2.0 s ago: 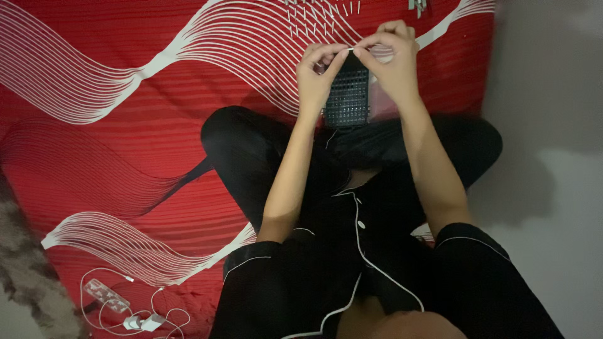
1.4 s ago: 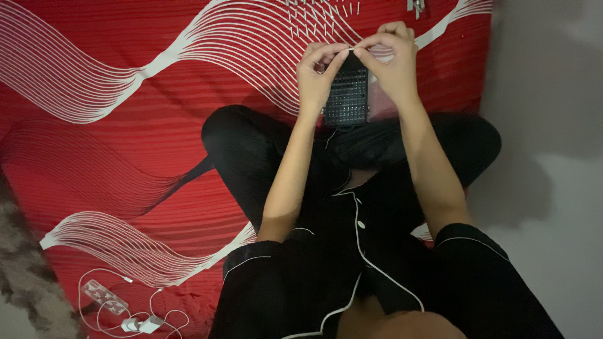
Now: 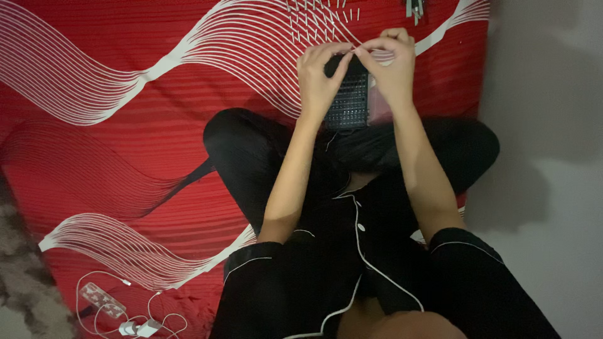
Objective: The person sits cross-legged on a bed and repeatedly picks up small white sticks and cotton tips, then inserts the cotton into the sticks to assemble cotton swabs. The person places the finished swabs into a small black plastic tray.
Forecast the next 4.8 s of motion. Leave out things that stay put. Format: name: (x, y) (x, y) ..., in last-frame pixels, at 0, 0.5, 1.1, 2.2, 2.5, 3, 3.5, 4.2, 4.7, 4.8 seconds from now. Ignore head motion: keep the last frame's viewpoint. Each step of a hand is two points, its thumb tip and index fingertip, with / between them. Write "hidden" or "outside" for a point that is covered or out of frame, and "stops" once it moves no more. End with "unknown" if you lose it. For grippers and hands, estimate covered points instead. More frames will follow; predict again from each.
small silver screwdriver bit: (353, 50) (353, 50) (354, 48) (352, 44) (351, 42) (356, 34) stops
left hand: (351, 55)/(349, 47) (347, 55)/(345, 49) (346, 53)/(344, 47) (347, 51)/(345, 43) (349, 51)/(347, 44) (321, 42)/(352, 32) (314, 41)/(354, 33) stops
right hand: (359, 54)/(364, 48) (360, 52)/(364, 46) (361, 50)/(363, 45) (355, 49)/(362, 39) (354, 46)/(359, 42) (364, 31)/(368, 27) (365, 33)/(366, 27) (363, 38)/(363, 32) stops

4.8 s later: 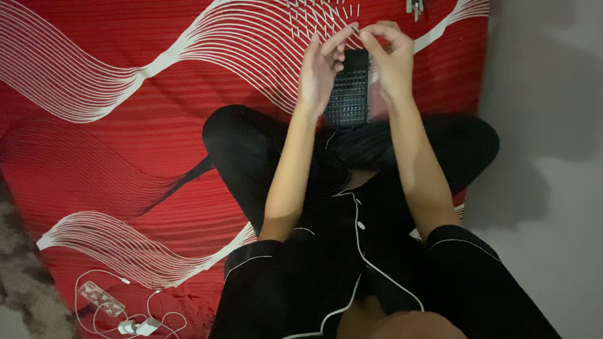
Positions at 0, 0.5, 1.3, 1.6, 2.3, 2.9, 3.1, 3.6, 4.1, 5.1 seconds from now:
small silver screwdriver bit: (355, 30) (357, 19) (347, 20) (349, 22) (346, 23) stops
left hand: (313, 38)/(351, 28) (304, 39)/(337, 27) (302, 44)/(331, 33) (301, 43)/(332, 33) (302, 42)/(330, 32) (300, 44)/(328, 34) (299, 46)/(327, 36) (299, 48)/(326, 39) (299, 50)/(328, 42) (321, 43)/(351, 40)
right hand: (362, 37)/(361, 32) (365, 27)/(367, 23) (355, 21)/(358, 20) (355, 21)/(360, 22) (353, 26)/(358, 25) (354, 24)/(360, 22) (362, 44)/(366, 40) (359, 86)/(363, 82) (361, 84)/(364, 81) (370, 43)/(376, 39)

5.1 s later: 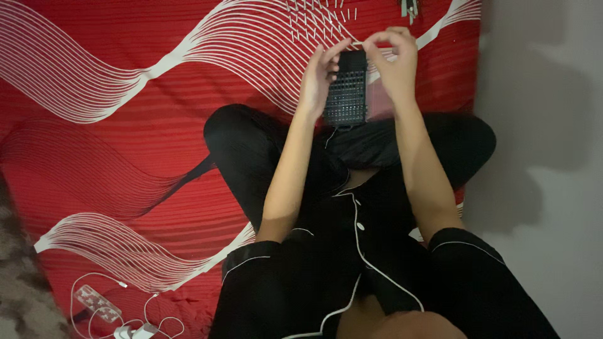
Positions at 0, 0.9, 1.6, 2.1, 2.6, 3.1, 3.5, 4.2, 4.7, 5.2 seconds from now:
small silver screwdriver bit: (358, 43) (354, 27) (353, 27) (353, 28) (352, 28) (352, 29) (353, 30) (353, 24) (358, 19) (356, 27)
left hand: (319, 46)/(348, 43) (320, 39)/(352, 34) (320, 38)/(351, 32) (318, 37)/(350, 32) (318, 38)/(349, 30) (318, 38)/(348, 28) (319, 38)/(349, 28) (317, 37)/(349, 29) (323, 45)/(335, 34) (332, 43)/(334, 36)
right hand: (367, 46)/(373, 42) (361, 31)/(363, 28) (361, 32)/(363, 30) (361, 32)/(363, 30) (361, 35)/(363, 31) (359, 36)/(362, 32) (359, 37)/(363, 33) (361, 32)/(362, 28) (366, 24)/(368, 22) (363, 30)/(366, 28)

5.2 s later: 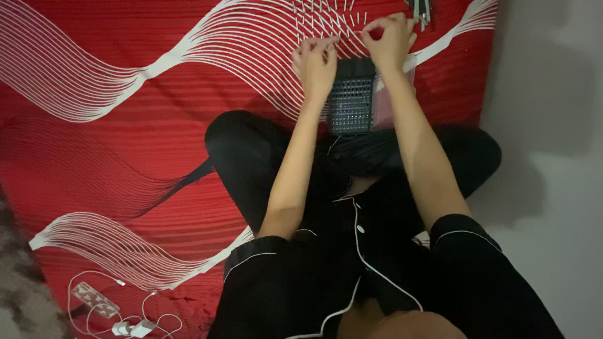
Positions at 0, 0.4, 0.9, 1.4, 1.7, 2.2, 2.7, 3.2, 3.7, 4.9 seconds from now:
small silver screwdriver bit: hidden hidden hidden hidden hidden hidden hidden hidden (363, 79) (361, 42)
left hand: (333, 48)/(336, 41) (350, 48)/(350, 36) (354, 48)/(351, 34) (355, 48)/(350, 34) (350, 50)/(346, 34) (321, 64)/(331, 44) (310, 74)/(324, 58) (311, 75)/(325, 59) (317, 76)/(332, 60) (338, 60)/(361, 47)
right hand: (364, 34)/(368, 33) (364, 33)/(369, 33) (358, 39)/(364, 36) (358, 42)/(362, 37) (362, 39)/(367, 36) (367, 68)/(372, 65) (358, 88)/(361, 85) (361, 88)/(363, 86) (367, 79)/(371, 78) (370, 46)/(370, 42)

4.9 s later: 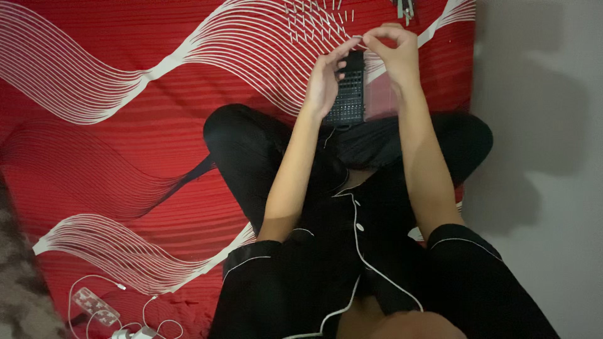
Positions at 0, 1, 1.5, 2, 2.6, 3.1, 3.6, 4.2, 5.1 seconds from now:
small silver screwdriver bit: (357, 37) (357, 36) (356, 37) (357, 38) (357, 37) (358, 34) (359, 33) (362, 28) (362, 24)
left hand: (335, 54)/(358, 41) (333, 52)/(353, 38) (332, 51)/(350, 37) (332, 50)/(353, 35) (331, 51)/(353, 38) (333, 49)/(354, 36) (332, 52)/(354, 38) (329, 51)/(353, 37) (322, 50)/(341, 35)

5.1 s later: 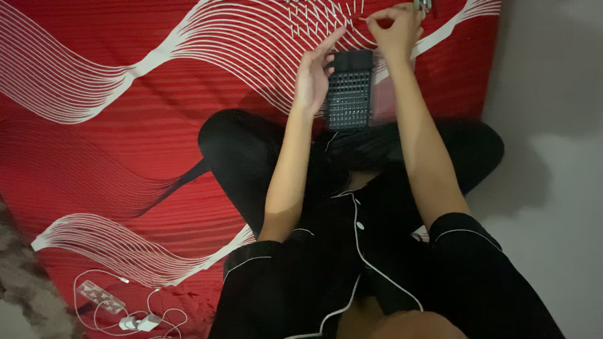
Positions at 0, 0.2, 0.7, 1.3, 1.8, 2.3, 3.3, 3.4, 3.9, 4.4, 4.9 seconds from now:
small silver screwdriver bit: hidden hidden hidden hidden hidden hidden hidden hidden (364, 77) (355, 43) (358, 52)
left hand: (319, 49)/(340, 30) (320, 48)/(340, 31) (320, 46)/(342, 29) (317, 50)/(334, 29) (318, 53)/(335, 30) (308, 66)/(323, 44) (301, 77)/(311, 57) (302, 77)/(312, 56) (303, 61)/(316, 41) (323, 59)/(343, 41) (329, 69)/(351, 50)
right hand: (369, 19)/(374, 19) (369, 19)/(375, 20) (367, 28)/(371, 27) (366, 27)/(371, 24) (371, 41)/(378, 36) (375, 62)/(382, 59) (366, 89)/(367, 89) (367, 89)/(369, 88) (367, 73)/(371, 69) (366, 47)/(372, 40) (369, 54)/(374, 47)

